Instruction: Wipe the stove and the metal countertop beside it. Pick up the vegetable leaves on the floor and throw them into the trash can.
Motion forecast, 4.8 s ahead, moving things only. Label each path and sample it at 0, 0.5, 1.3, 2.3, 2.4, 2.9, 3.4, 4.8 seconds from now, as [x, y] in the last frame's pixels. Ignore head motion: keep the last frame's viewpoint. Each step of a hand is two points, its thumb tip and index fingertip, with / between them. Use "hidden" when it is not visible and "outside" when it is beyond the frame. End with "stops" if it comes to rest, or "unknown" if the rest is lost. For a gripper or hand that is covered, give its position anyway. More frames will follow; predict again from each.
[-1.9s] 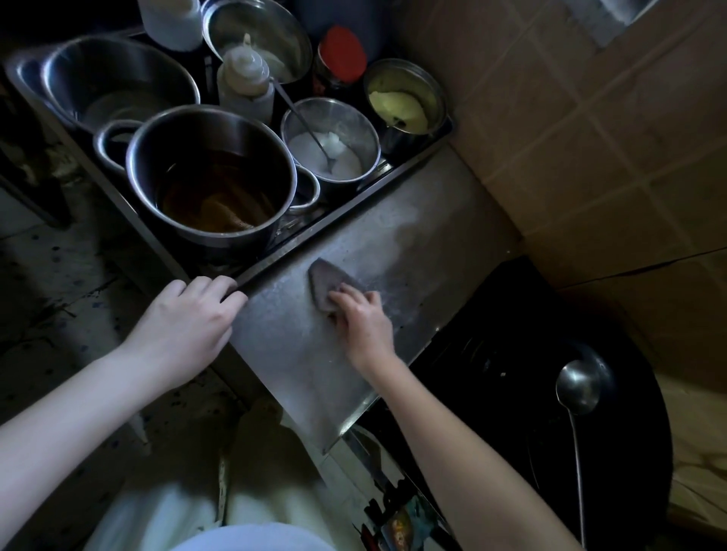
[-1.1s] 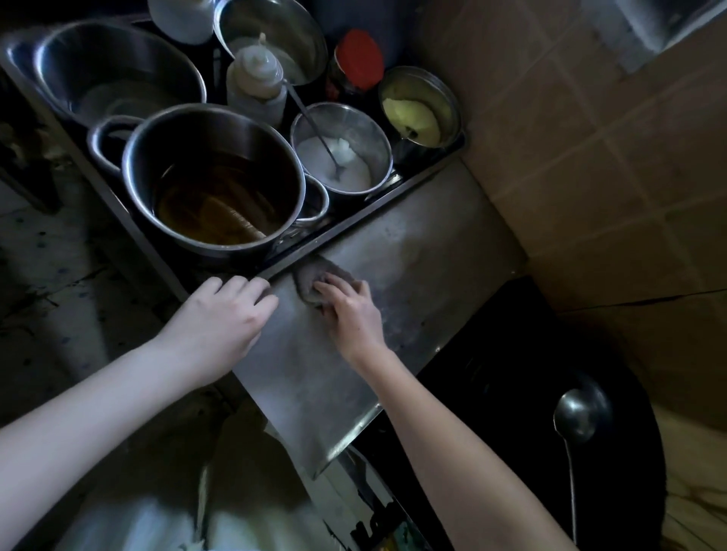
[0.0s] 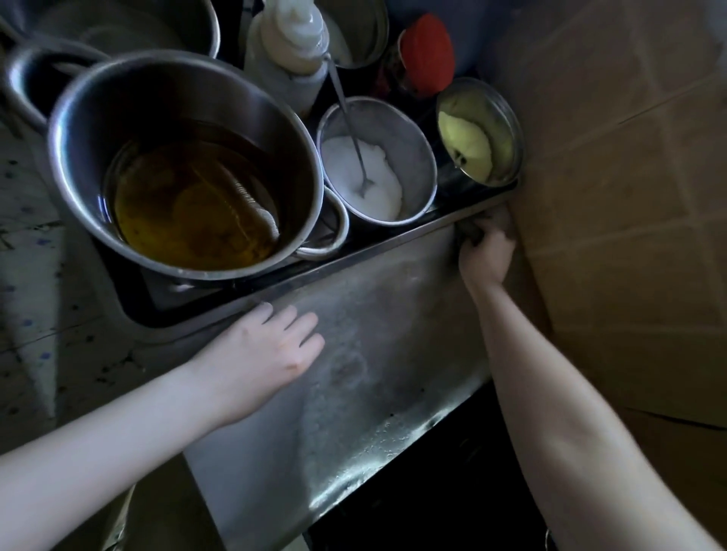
gray cleaning cloth: [473, 231] [354, 288] [228, 377] [233, 456] [233, 456] [233, 456] hidden hidden
left hand: [266, 358]/[288, 351] [126, 418]/[183, 379] [72, 397]/[115, 374] [251, 530]/[271, 509] outside outside outside outside
right hand: [476, 243]/[470, 223] [352, 313]/[345, 287] [213, 425]/[213, 388] outside outside outside outside outside

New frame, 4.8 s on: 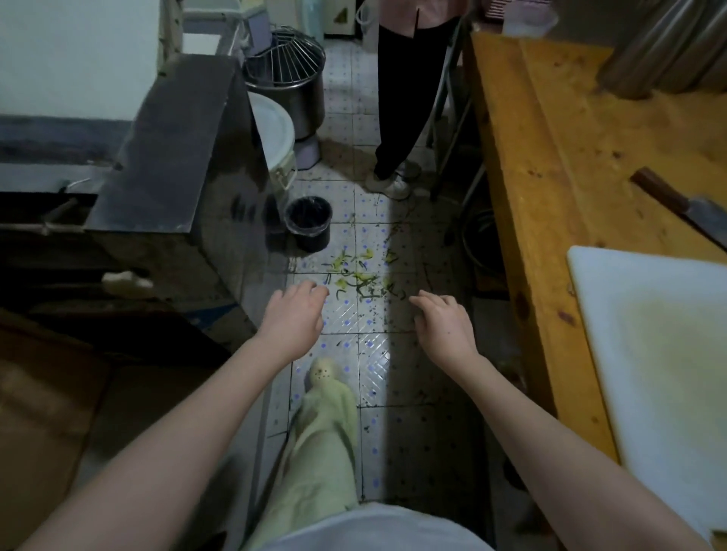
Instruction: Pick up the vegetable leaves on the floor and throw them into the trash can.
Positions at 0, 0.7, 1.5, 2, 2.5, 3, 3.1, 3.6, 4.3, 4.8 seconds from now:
left hand: [316, 310]/[323, 290] [317, 185]/[323, 177] [330, 235]/[334, 229] [325, 267]/[327, 262] [330, 276]/[327, 271] [329, 277]/[332, 272] [332, 277]/[335, 273] [345, 283]/[348, 276] [338, 291]/[344, 285] [330, 292]/[339, 282]
right hand: [423, 317]/[412, 296] [392, 209]/[386, 198] [369, 241]/[364, 234] [369, 274]/[364, 269] [365, 281]/[359, 276] [367, 284]/[363, 278] [367, 284]/[362, 277] [367, 285]/[363, 278] [365, 284]/[360, 280] [359, 282]/[353, 279]

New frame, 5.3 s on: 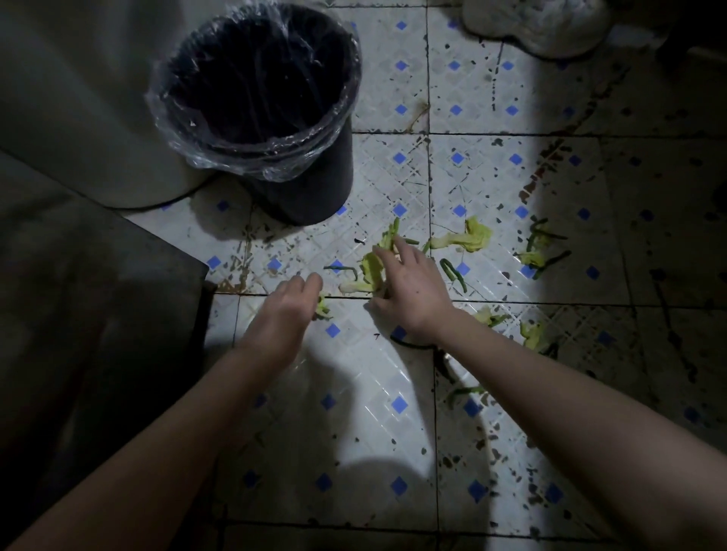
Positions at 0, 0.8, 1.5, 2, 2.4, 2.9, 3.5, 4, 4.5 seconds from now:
small lettuce piece with green strips: [321, 308] [316, 295] [314, 191] [259, 84] [271, 142] [271, 142] [271, 142] hidden hidden
long pale lettuce leaf: [374, 268] [358, 273] [402, 210] [373, 88] [294, 72] [292, 139] [292, 139] hidden hidden
left hand: [294, 316]/[318, 291] [283, 303]/[313, 275] [260, 210]/[302, 159] [193, 86]/[230, 23] [209, 119]/[206, 70] [235, 129]/[235, 81] [320, 228]/[336, 199] [341, 246]/[365, 222] [344, 250]/[362, 244]
right hand: [369, 301]/[377, 245] [358, 279]/[356, 268] [407, 221]/[390, 207] [380, 91]/[354, 68] [301, 70]/[268, 43] [324, 91]/[300, 63] [411, 214]/[396, 193] [435, 263]/[425, 243] [444, 279]/[435, 258]

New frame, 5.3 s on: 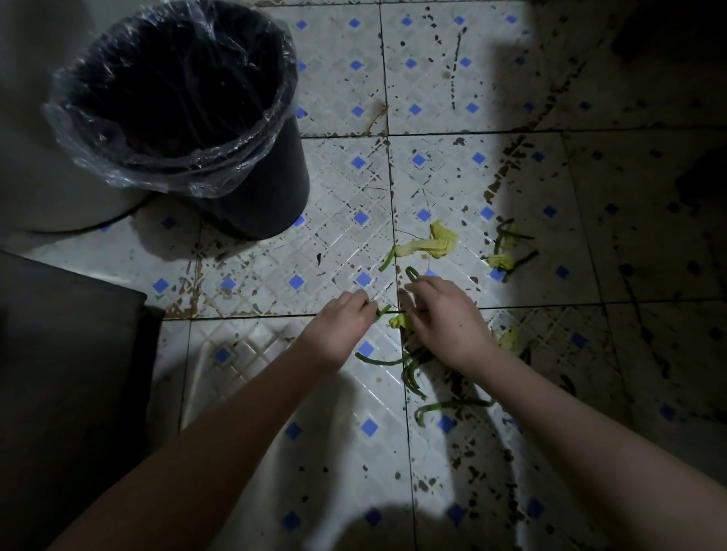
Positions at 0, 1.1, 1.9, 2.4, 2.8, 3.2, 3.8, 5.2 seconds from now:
bunch of curled green strips: [379, 311] [352, 284] [342, 286] [337, 272] [296, 232] [168, 95] hidden hidden
bunch of yellow-green lettuce leaves: [435, 241] [438, 236] [413, 258] [394, 256] [379, 202] [274, 105] [153, 35] hidden
left hand: [360, 317]/[377, 300] [325, 283]/[344, 276] [316, 288]/[335, 278] [299, 285]/[323, 267] [243, 257]/[278, 224] [98, 133]/[145, 86] [103, 134]/[122, 80] [325, 210]/[323, 187]
right hand: [410, 304]/[406, 289] [399, 283]/[405, 242] [437, 261]/[419, 242] [427, 259]/[404, 242] [422, 203]/[390, 185] [340, 100]/[298, 86] [217, 29]/[179, 19] [425, 219]/[411, 191]

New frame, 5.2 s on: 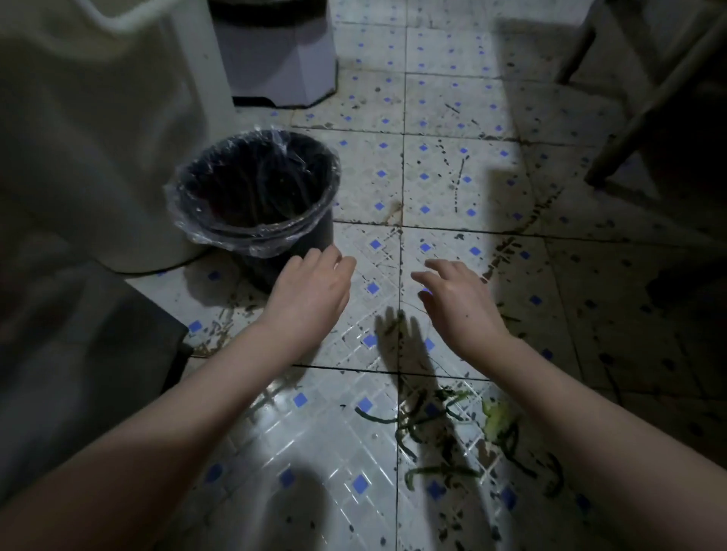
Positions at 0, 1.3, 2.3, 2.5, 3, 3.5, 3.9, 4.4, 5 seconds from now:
bunch of long green strips: [408, 420] [408, 420] [432, 418] [434, 420] [431, 406] [423, 339] [427, 334] [417, 336] [404, 303]
lettuce scrap with dark green strips: [494, 337] [494, 337] [494, 337] [494, 337] [494, 337] [494, 335] [489, 336] [480, 349] [474, 317]
left hand: [348, 276]/[348, 259] [390, 324]/[393, 316] [424, 426]/[420, 405] [416, 423]/[419, 409] [401, 405]/[424, 389] [391, 337]/[412, 324] [398, 325]/[415, 317] [390, 332]/[406, 320] [367, 315]/[387, 296]
right hand: [425, 292]/[415, 269] [499, 362]/[492, 358] [507, 398]/[489, 378] [511, 399]/[491, 381] [511, 388]/[500, 381] [510, 352]/[495, 323] [501, 349]/[482, 312] [497, 350]/[490, 346] [491, 320]/[477, 308]

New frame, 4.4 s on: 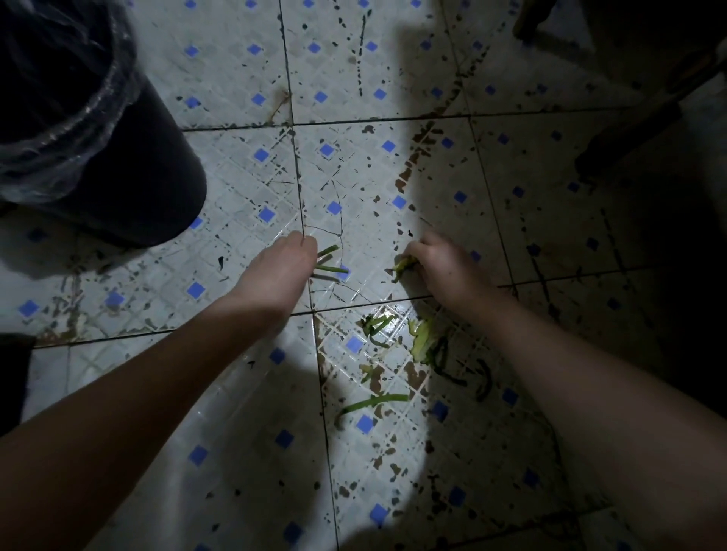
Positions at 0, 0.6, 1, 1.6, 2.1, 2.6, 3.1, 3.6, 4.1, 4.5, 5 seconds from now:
bunch of long green strips: [326, 265] [289, 230] [196, 154] outside hidden hidden hidden hidden hidden hidden hidden
lettuce scrap with dark green strips: [402, 265] [382, 232] [328, 176] [83, 55] outside [8, 135] hidden hidden hidden hidden hidden
left hand: [290, 267]/[309, 249] [241, 256]/[262, 226] [93, 173]/[137, 130] outside outside outside outside [139, 265]/[177, 198] [281, 340]/[310, 299] [336, 343]/[371, 303] [361, 342]/[387, 316]
right hand: [419, 264]/[412, 260] [401, 234]/[383, 221] [346, 172]/[332, 158] [93, 58]/[66, 41] [27, 45]/outside [25, 76]/outside [147, 100]/[90, 61] [326, 199]/[294, 169] [452, 297]/[430, 277] [491, 337]/[450, 309] [472, 346]/[438, 318]

